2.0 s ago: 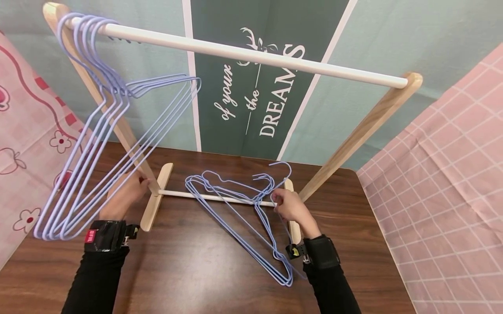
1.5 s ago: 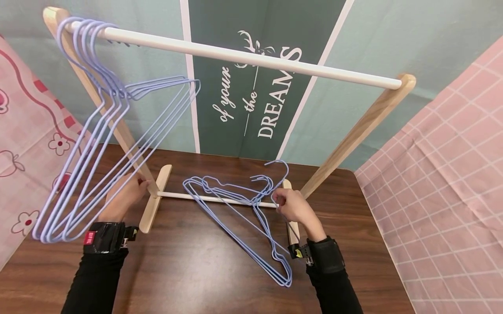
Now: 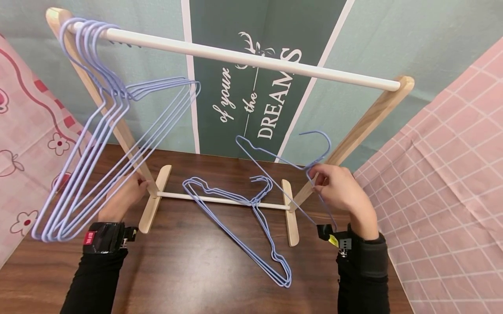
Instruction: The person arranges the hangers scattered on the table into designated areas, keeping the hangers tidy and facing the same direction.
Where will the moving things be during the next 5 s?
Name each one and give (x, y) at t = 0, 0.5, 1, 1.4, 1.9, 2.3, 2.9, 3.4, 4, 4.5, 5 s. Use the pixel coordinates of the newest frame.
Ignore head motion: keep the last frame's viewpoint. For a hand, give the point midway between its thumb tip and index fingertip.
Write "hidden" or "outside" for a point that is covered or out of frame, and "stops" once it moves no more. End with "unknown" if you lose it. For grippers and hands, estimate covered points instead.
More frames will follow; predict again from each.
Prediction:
light blue wire hanger: (297, 176) (316, 166) (338, 156) (349, 147) (346, 147) (344, 149) stops
right hand: (320, 183) (338, 175) (364, 164) (374, 156) (370, 150) (368, 152) (367, 153) (372, 154) (363, 159) (358, 169) (333, 182)

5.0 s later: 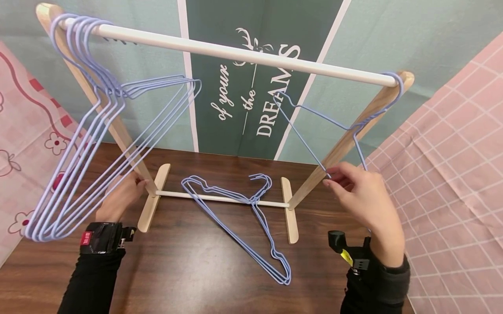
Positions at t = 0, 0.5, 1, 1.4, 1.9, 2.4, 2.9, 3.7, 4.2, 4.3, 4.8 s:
right hand: (332, 180) (295, 191) (275, 197) (268, 200) (264, 204) (261, 210) (261, 212) (264, 209) (266, 206) stops

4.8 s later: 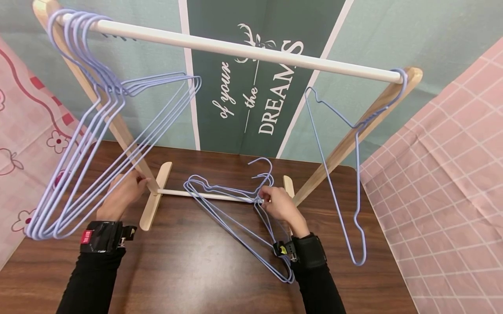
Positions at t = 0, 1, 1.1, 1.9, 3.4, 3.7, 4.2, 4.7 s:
light blue wire hanger: (249, 213) (257, 199) (259, 197) (279, 188) (293, 170) (304, 164) (321, 154) (335, 144)
right hand: (268, 203) (278, 196) (280, 195) (298, 191) (314, 177) (326, 170) (342, 162) (360, 151)

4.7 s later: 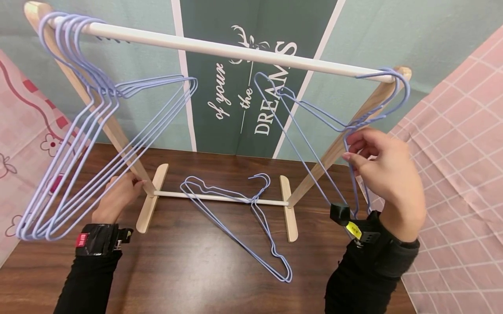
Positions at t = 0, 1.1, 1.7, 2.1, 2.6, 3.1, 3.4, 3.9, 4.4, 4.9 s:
right hand: (352, 150) (351, 144) (356, 145) (355, 146) (338, 156) (308, 166) (293, 174) (274, 190) (268, 196) (264, 204)

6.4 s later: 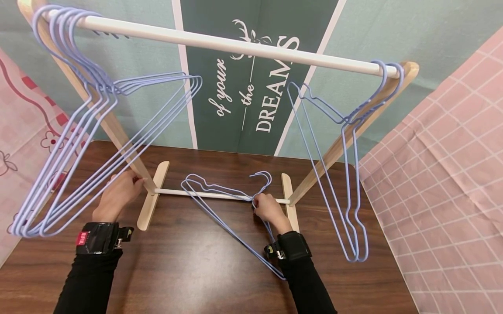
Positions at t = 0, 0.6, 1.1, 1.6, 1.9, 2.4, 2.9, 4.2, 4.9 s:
light blue wire hanger: (245, 216) (244, 216) (243, 215) (240, 212) (241, 209) (240, 203) (245, 194) (263, 189) (267, 185)
right hand: (262, 212) (263, 210) (262, 208) (259, 205) (257, 202) (257, 198) (263, 193) (282, 191) (286, 186)

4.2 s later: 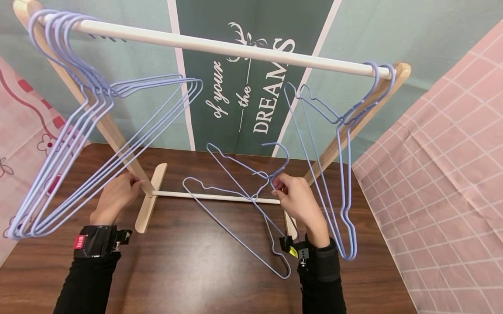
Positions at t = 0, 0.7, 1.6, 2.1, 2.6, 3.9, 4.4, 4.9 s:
light blue wire hanger: (259, 188) (263, 184) (280, 165) (293, 155) (308, 143) (312, 142) stops
right hand: (279, 191) (282, 186) (300, 168) (315, 158) (332, 146) (338, 138) stops

